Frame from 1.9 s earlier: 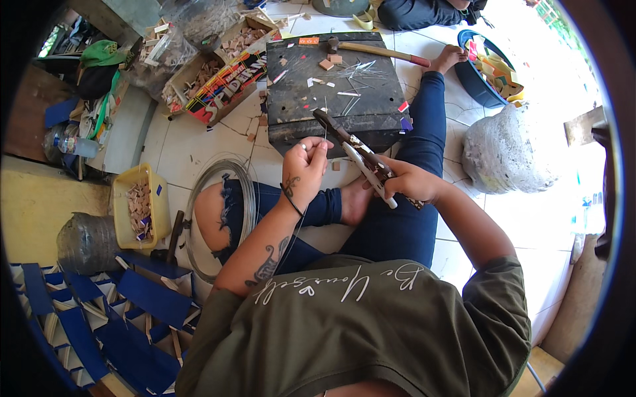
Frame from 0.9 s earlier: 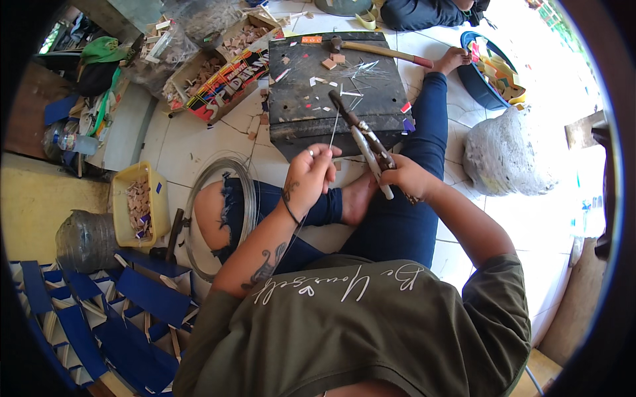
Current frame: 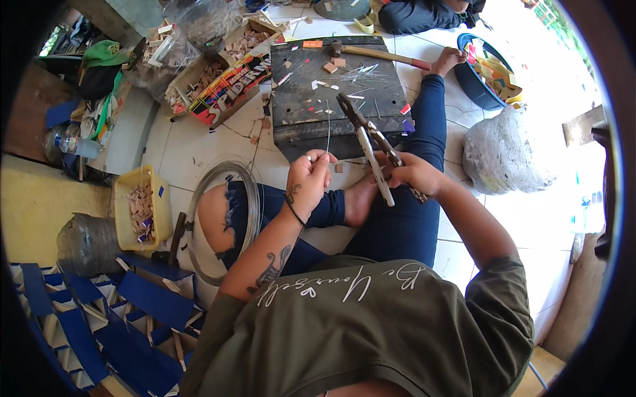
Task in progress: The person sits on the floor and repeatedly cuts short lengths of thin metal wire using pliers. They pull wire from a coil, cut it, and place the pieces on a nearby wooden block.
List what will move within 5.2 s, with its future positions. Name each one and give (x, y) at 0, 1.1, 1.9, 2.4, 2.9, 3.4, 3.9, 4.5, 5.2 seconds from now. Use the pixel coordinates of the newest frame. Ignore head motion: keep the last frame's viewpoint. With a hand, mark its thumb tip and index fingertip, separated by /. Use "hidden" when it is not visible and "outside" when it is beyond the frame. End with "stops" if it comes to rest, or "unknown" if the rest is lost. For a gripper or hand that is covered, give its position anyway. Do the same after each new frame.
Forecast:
pliers with white-wrapped handles: (365, 128) (366, 134) (362, 140) (357, 142) (360, 137) (362, 126) (356, 145) stops
thin metal wire strand: (329, 139) (337, 146) (329, 136) (330, 139) (332, 132) (327, 131) (328, 128) (327, 131) (325, 126)
left hand: (328, 155)/(335, 162) (334, 162)/(342, 169) (328, 150)/(337, 156) (330, 150)/(338, 158) (331, 142)/(339, 150) (327, 143)/(337, 143) (326, 135)/(330, 140) (327, 132)/(329, 138) (327, 130)/(329, 135)
right hand: (393, 181)/(371, 158) (383, 172)/(378, 167) (395, 187)/(371, 161) (389, 188)/(370, 177) (380, 179)/(372, 168) (385, 165)/(380, 148) (389, 193)/(364, 165) (383, 193)/(362, 171) (376, 191)/(361, 176)

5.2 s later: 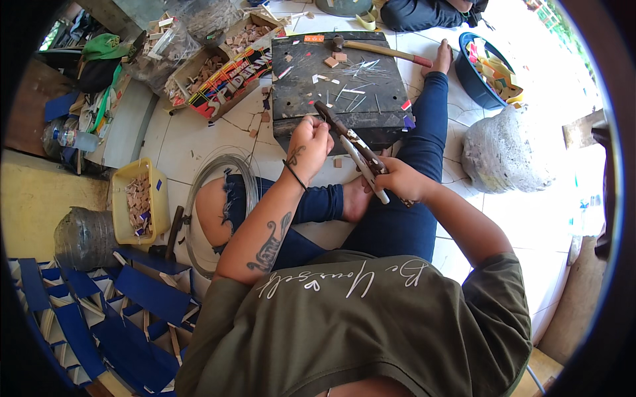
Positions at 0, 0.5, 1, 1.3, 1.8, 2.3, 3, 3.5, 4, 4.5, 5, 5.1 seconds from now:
pliers with white-wrapped handles: (354, 138) (356, 128) (398, 213) (397, 222) stops
thin metal wire strand: (325, 120) (330, 116) (316, 195) (314, 199) (317, 196) stops
left hand: (327, 124)/(329, 129) (332, 119)/(334, 123) (319, 194)/(323, 196) (316, 196)/(321, 196) (320, 196)/(324, 196) (321, 196)/(326, 197) (323, 196)/(328, 198) stops
right hand: (376, 186)/(360, 171) (375, 170)/(372, 158) (422, 236)/(418, 204) (409, 217)/(411, 177) (349, 130)/(363, 95) (336, 133)/(348, 96) (350, 124)/(362, 93) (337, 119)/(351, 89) (359, 103)/(370, 81) (350, 105)/(362, 81) (381, 153)/(385, 130) (389, 205)/(391, 169)

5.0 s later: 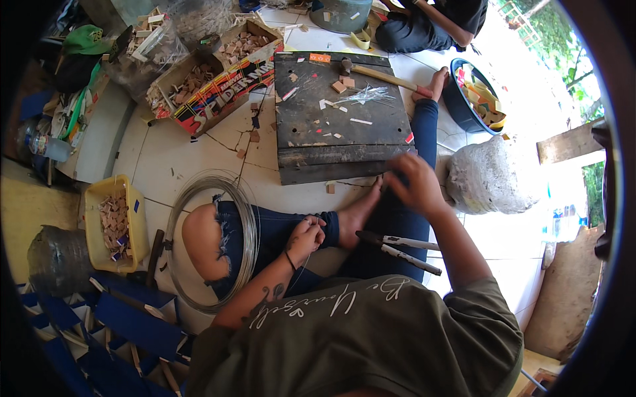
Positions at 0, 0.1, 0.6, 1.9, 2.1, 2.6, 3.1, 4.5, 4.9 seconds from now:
pliers with white-wrapped handles: (388, 244) (388, 244) (388, 240) (374, 168) (347, 172) (340, 166) (338, 169) (354, 155) (329, 176)
thin metal wire strand: (317, 223) (317, 225) (328, 254) (330, 141) (324, 141) (324, 146) (325, 149) (302, 145) (298, 143)
left hand: (318, 224)/(324, 223) (319, 226)/(325, 221) (325, 272)/(334, 266) (325, 163)/(330, 165) (321, 161)/(326, 163) (322, 158)/(328, 161) (323, 159)/(327, 163) (303, 163)/(312, 154) (294, 159)/(297, 158)
right hand: (385, 186)/(388, 162) (389, 235)/(391, 200) (421, 268)/(418, 250) (397, 238)/(386, 210) (379, 237)/(361, 203) (372, 226)/(355, 199) (350, 220)/(342, 208) (376, 204)/(350, 179) (352, 229)/(336, 202)

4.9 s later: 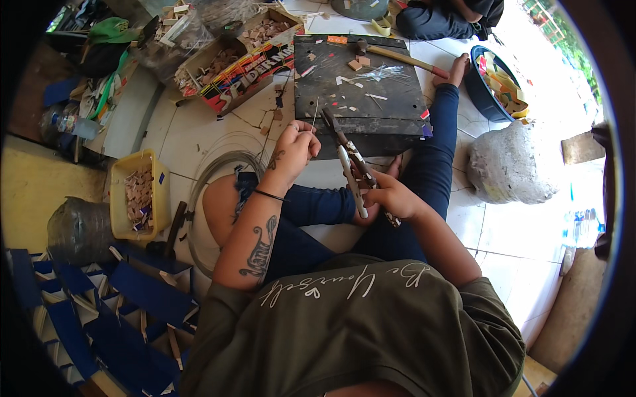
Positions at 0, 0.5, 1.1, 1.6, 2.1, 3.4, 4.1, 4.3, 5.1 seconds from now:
pliers with white-wrapped handles: (348, 152) (337, 150) (337, 148) (345, 142) (414, 236) hidden hidden hidden hidden
coil of silver wire: (229, 212) (229, 212) (229, 212) (229, 212) (229, 212) (229, 212) (229, 212) (232, 214) (208, 250)
thin metal wire strand: (315, 115) (318, 120) (318, 125) (317, 126) (303, 198) hidden (255, 231) (266, 225) (357, 276)
left hand: (311, 129)/(314, 129) (314, 129)/(314, 130) (315, 128)/(315, 128) (316, 131)/(314, 129) (303, 201)/(309, 197) (270, 255)/(271, 247) (188, 241)/(198, 241) (191, 238)/(199, 234) (195, 266)/(206, 259)
right hand: (366, 200)/(352, 174) (355, 199)/(339, 182) (350, 195)/(343, 180) (356, 187)/(354, 167) (435, 259)/(436, 227) (286, 258)/(258, 246) (231, 254)/(230, 266) (247, 239)/(241, 251) (388, 250)/(357, 256)

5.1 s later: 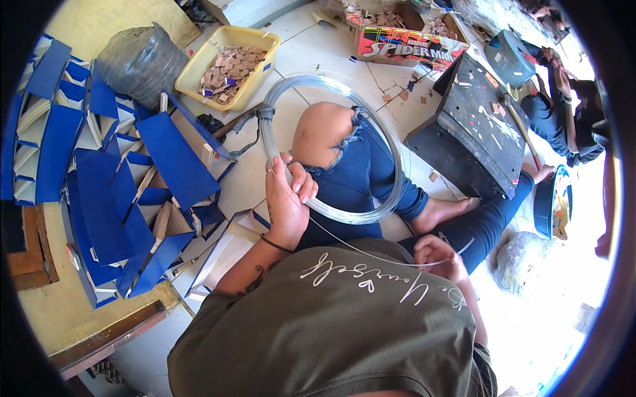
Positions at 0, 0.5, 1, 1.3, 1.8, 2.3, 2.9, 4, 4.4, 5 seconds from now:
coil of silver wire: (331, 148) (355, 142) (394, 155) (399, 152) (381, 149) (361, 147) (357, 155) (344, 152) (330, 157) (332, 150)
thin metal wire strand: (412, 264) (356, 237) (362, 231) (367, 204) (350, 218) (333, 231) hidden hidden hidden hidden
left hand: (275, 157)/(291, 159) (310, 131)/(325, 134) (334, 139)/(343, 138) (331, 143)/(341, 143) (312, 154)/(320, 152) (298, 159)/(304, 159) (302, 173)/(300, 165) (301, 183)/(301, 176) (277, 182)/(280, 183) (270, 184)/(276, 185)
right hand: (457, 256)/(418, 248) (458, 243)/(428, 253) (392, 271)/(386, 247) (374, 225)/(369, 231) (315, 161)/(323, 165) (332, 230)/(331, 234) (310, 187)/(319, 188) (281, 164)/(288, 164) (352, 84)/(357, 69) (377, 83)/(378, 78)

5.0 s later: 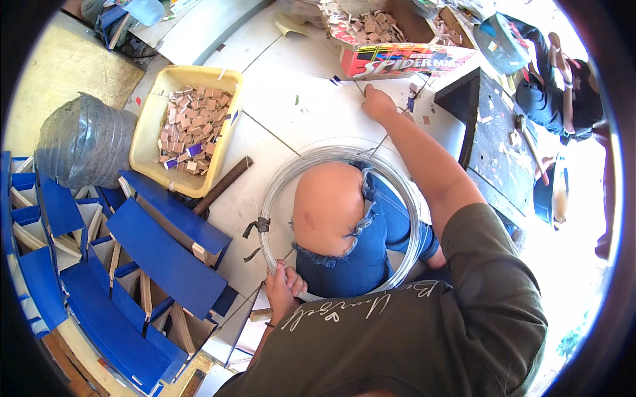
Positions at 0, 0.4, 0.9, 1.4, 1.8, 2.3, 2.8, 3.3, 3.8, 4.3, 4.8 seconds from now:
coil of silver wire: (341, 223) (337, 223) (336, 222) (344, 219) (331, 201) (318, 189) (315, 189) (312, 192) (312, 195) (317, 199) (369, 288)
thin metal wire strand: hidden hidden (249, 154) (304, 11) (340, 69) (361, 111) (356, 115) (368, 126) (363, 107) (470, 191) (543, 268)
left hand: (278, 264)/(285, 263) (279, 264)/(286, 262) (281, 262)/(287, 261) (273, 228)/(279, 228) (256, 200)/(263, 199) (245, 195)/(253, 194) (240, 194)/(247, 195) (239, 194)/(245, 197) (240, 195)/(247, 196) (240, 222)/(230, 215) (402, 341)/(399, 332)
right hand: (368, 101)/(368, 93) (274, 143)/(246, 145) (258, 88)/(258, 85) outside (235, 147)/(233, 139) (384, 123)/(387, 120) (375, 130)/(374, 131) (377, 130)/(374, 126) (365, 117)/(357, 113) (475, 118)/(457, 99) unknown

